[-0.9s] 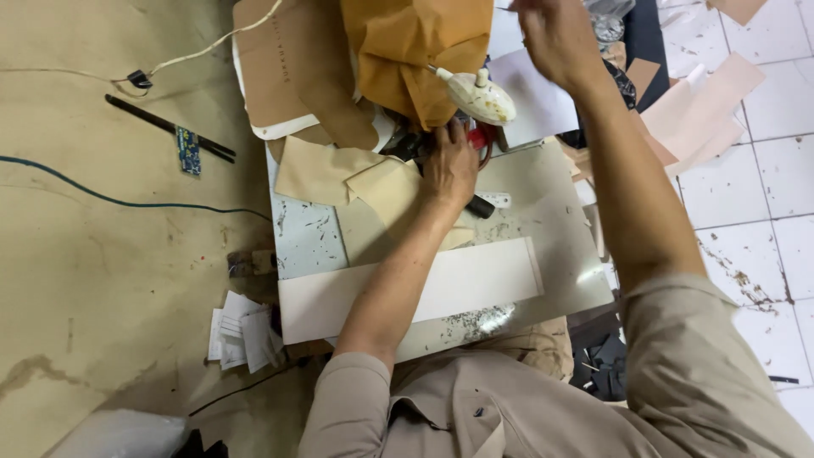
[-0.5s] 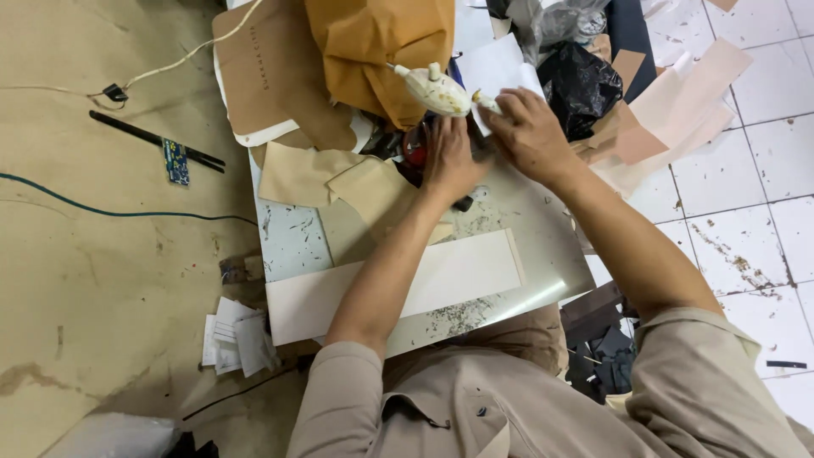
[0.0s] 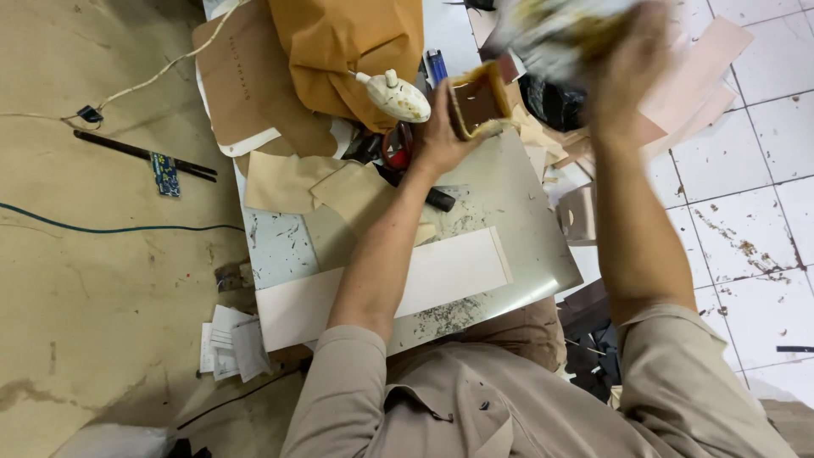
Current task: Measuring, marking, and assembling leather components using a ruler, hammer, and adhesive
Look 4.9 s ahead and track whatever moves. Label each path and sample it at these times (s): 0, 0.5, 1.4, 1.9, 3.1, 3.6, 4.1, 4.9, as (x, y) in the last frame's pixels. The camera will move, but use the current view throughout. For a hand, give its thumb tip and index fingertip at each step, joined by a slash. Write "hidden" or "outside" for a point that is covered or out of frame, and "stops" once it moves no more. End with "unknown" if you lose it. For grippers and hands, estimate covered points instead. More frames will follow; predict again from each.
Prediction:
square yellow glue container: (480, 102) (498, 137) (490, 137) (476, 144) stops
glue-stained white cover sheet: (560, 33) (461, 93) (461, 90) (432, 126) stops
small white-handled glue brush: (484, 74) (508, 52) (504, 53) (564, 119) (494, 132) (491, 132) (506, 125) (498, 131)
left hand: (496, 133)/(455, 77) (505, 171)/(465, 106) (500, 176)/(457, 110) (442, 257)/(434, 230) (465, 259)/(456, 240) stops
right hand: (644, 16)/(627, 39) (500, 65)/(494, 66) (486, 99)/(484, 75) (542, 135)/(542, 145) (488, 124)/(484, 113) (490, 131)/(478, 110) (508, 111)/(496, 104) (501, 114)/(484, 106)

